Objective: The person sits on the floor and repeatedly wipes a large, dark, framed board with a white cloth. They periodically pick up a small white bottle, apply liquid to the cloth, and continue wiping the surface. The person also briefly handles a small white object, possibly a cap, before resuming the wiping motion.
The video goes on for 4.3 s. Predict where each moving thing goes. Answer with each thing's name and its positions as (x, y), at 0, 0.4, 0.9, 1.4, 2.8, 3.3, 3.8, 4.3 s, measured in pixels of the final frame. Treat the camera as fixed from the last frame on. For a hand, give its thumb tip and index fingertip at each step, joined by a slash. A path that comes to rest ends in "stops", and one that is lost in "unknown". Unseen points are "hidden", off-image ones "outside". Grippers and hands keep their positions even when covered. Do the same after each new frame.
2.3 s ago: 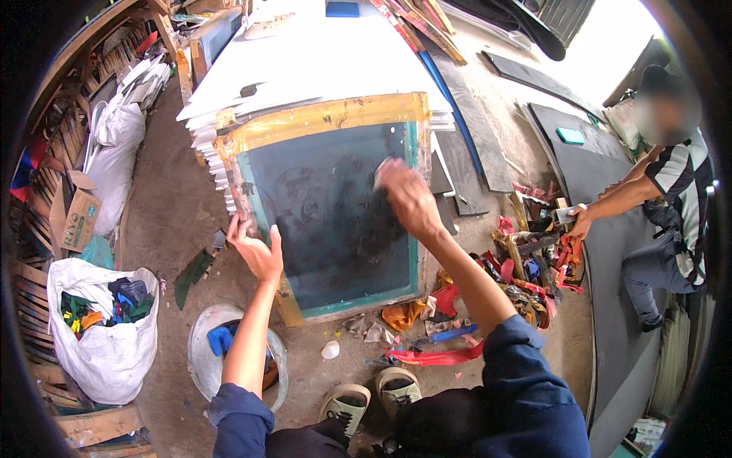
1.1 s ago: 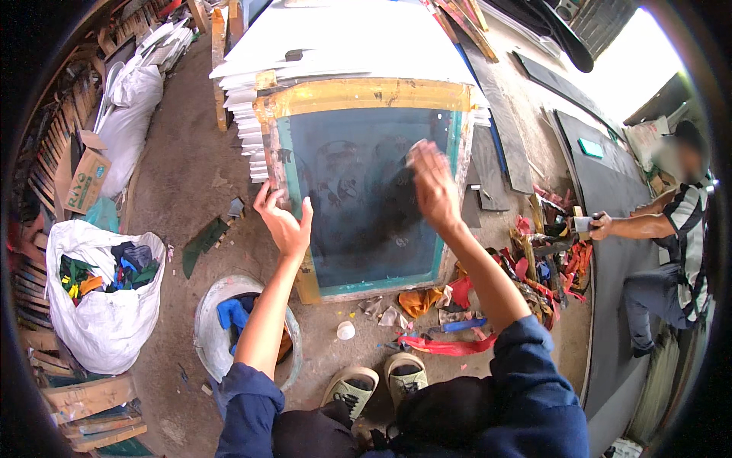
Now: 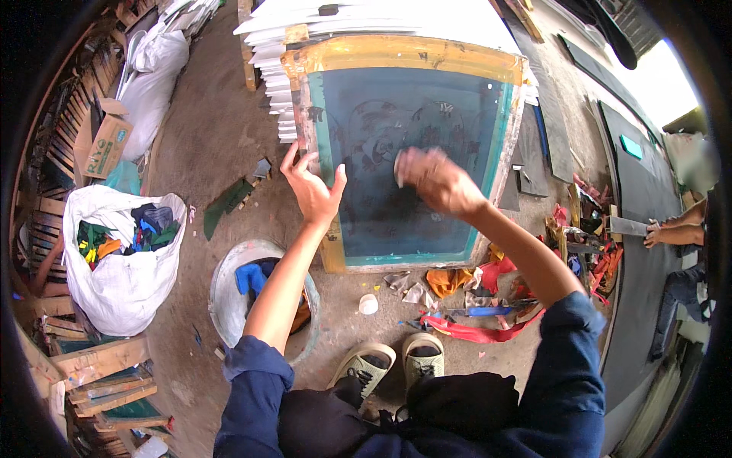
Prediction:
small ink-stained rag: (401, 167) (418, 210) (456, 124) (459, 161) (396, 281) (398, 277) (409, 257) (399, 242)
small white plastic bottle: (368, 305) (368, 305) (368, 305) (368, 305) (368, 305) (366, 303) (379, 289) (374, 286)
left hand: (342, 164)/(310, 151) (344, 165)/(314, 151) (345, 168)/(318, 142) (363, 188)/(357, 153) (363, 312)/(367, 295) (370, 315)/(360, 289) (386, 301)/(375, 278) (377, 302)/(364, 267)
right hand: (423, 183)/(407, 168) (434, 231)/(414, 215) (456, 157)/(446, 127) (454, 189)/(461, 159) (402, 281)/(399, 270) (406, 281)/(403, 267) (415, 267)/(412, 246) (418, 251)/(414, 226)

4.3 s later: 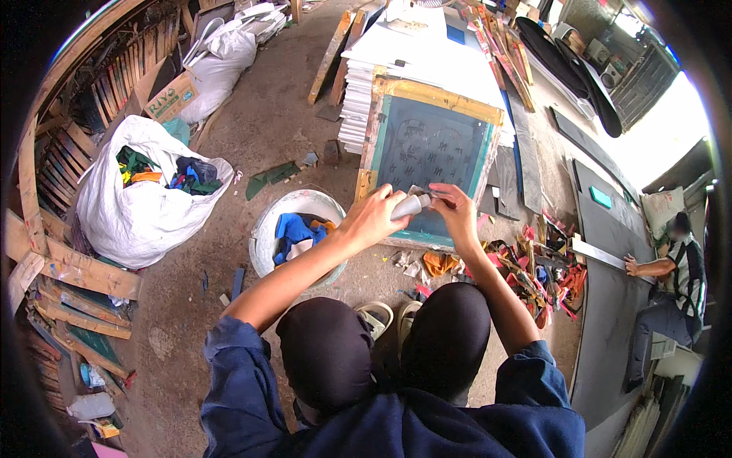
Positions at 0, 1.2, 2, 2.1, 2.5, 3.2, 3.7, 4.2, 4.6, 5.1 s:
small ink-stained rag: (421, 195) (429, 244) (424, 206) (433, 187) (420, 209) (423, 207) (423, 203) (443, 193) (433, 202) (431, 222)
small white plastic bottle: (408, 206) (386, 263) (393, 252) stops
left hand: (407, 221)/(401, 199) (386, 273)/(391, 256) (381, 209)/(382, 203) (375, 204)/(376, 197) (376, 207)/(371, 196) (382, 210)/(374, 196) stops
right hand: (432, 201)/(431, 186) (436, 243)/(435, 241) (420, 228)/(422, 205) (428, 209)/(431, 186) (425, 233)/(416, 211) (428, 219)/(423, 206) (433, 209)/(425, 200) (447, 202)/(442, 192) (440, 210)/(431, 203) (436, 231)/(428, 221)

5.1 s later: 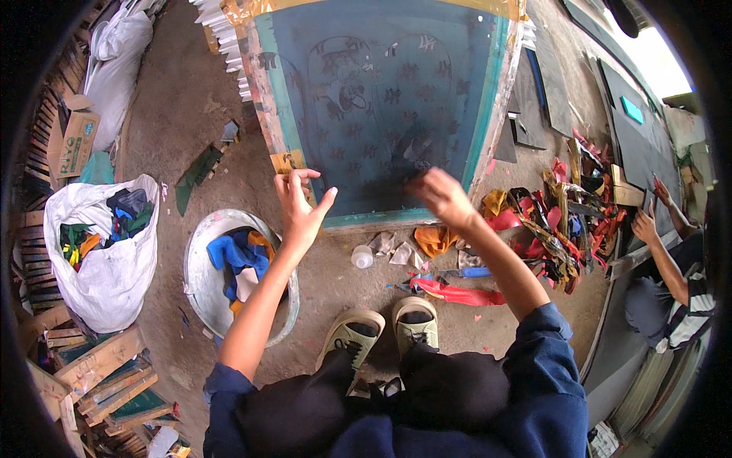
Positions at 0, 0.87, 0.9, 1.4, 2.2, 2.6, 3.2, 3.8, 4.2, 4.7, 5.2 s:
small ink-stained rag: (414, 184) (403, 113) (392, 131) (392, 180) (391, 181) (405, 179) (421, 165) (451, 111) (432, 198) (365, 196) (356, 269)
left hand: (333, 192)/(314, 176) (333, 191)/(313, 176) (333, 191)/(313, 176) (336, 192)/(317, 175) (334, 192)/(316, 176) (333, 191)/(315, 174) (333, 192)/(316, 177) (328, 195)/(310, 178) (335, 205)/(329, 188) (343, 258)/(331, 236) (241, 288)/(230, 275)
right hand: (424, 196)/(409, 186) (406, 139)/(395, 128) (401, 143)/(389, 133) (400, 186)/(385, 181) (400, 191)/(387, 185) (409, 190)/(402, 186) (429, 175)/(422, 170) (458, 123)/(456, 112) (447, 204)/(454, 200) (383, 229)/(382, 211) (334, 231)/(330, 219)

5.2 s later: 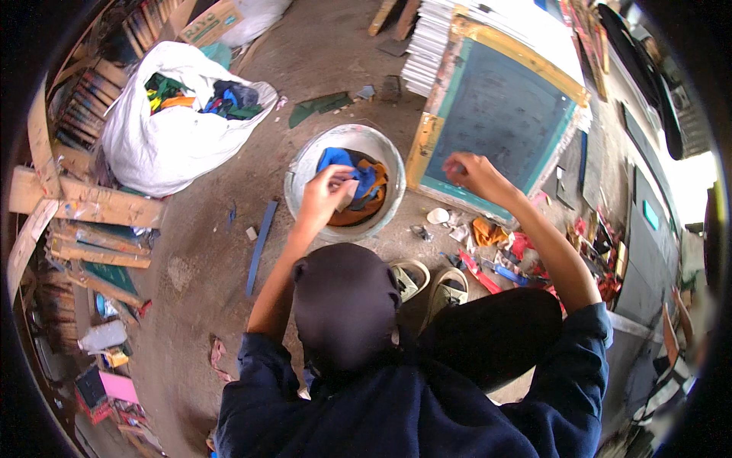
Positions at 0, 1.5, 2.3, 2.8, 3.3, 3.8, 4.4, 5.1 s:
small white plastic bottle: (438, 216) (438, 216) (438, 216) (434, 222) (523, 205) (587, 206) (564, 227) (556, 237)
clean white cloth piece: (345, 197) (339, 198) (455, 180) (485, 221) (551, 222) (603, 223) (564, 231) (553, 239)
left hand: (353, 184)/(350, 170) (345, 190)/(342, 181) (443, 181)/(433, 166) (435, 231)/(438, 213) (517, 216)/(520, 198) (586, 220)/(578, 200) (554, 234)/(560, 211) (540, 236)/(557, 221)
right hand: (448, 175)/(446, 168) (381, 190)/(379, 177) (465, 179)/(466, 177) (482, 228)/(480, 216) (551, 227)/(558, 212) (605, 223)/(609, 213) (569, 227)/(566, 223) (556, 239)/(552, 227)

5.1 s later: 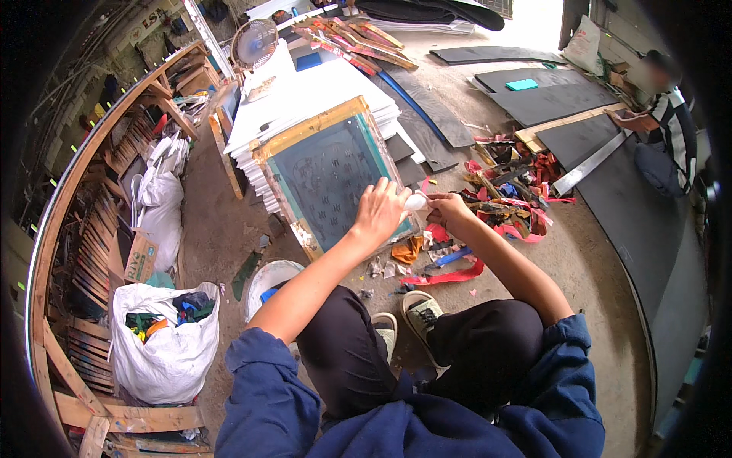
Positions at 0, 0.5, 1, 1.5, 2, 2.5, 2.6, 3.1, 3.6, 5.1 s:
small white plastic bottle: (413, 203) (391, 227) (382, 278) (378, 270) stops
clean white cloth piece: (428, 204) (418, 227) (406, 261) (364, 190) (365, 191) (361, 199) (365, 210) (371, 209) (373, 218) (382, 225)
left hand: (408, 215)/(405, 194) (395, 241)/(393, 221) (388, 289)/(390, 272) (332, 238)/(326, 225) (317, 228)/(302, 212) (334, 247)/(299, 212) (335, 248)/(300, 211) stops
right hand: (428, 201)/(422, 197) (422, 225)/(417, 225) (407, 256)/(406, 260) (366, 213)/(366, 187) (369, 223)/(362, 197) (378, 216)/(363, 202) (383, 234)/(366, 222) (379, 233)/(368, 214) (386, 235)/(372, 221) (395, 244)/(382, 227)

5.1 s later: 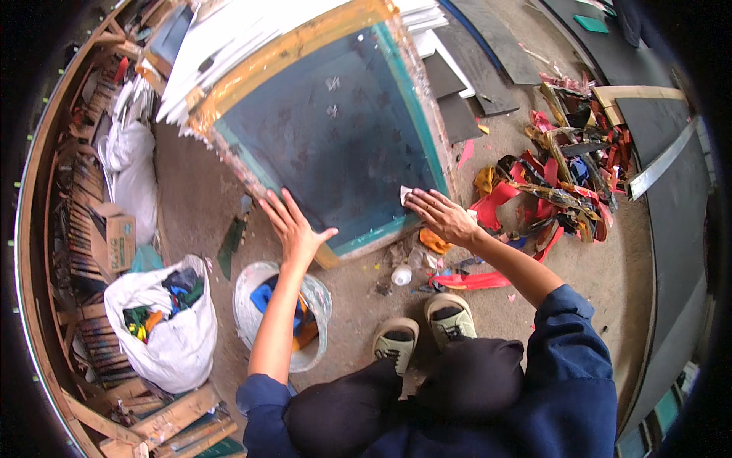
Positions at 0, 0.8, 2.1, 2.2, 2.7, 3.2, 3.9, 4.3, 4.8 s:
clean white cloth piece: (407, 196) (396, 163) (385, 221) (387, 190) (386, 207) (388, 193) (403, 196) (410, 180) (421, 187)
right hand: (423, 225)/(407, 202) (411, 194)/(396, 171) (414, 217)/(389, 220) (414, 193)/(389, 192) (413, 213)/(392, 206) (416, 202)/(393, 197) (427, 209)/(404, 198) (426, 199)/(406, 185) (430, 206)/(415, 189)

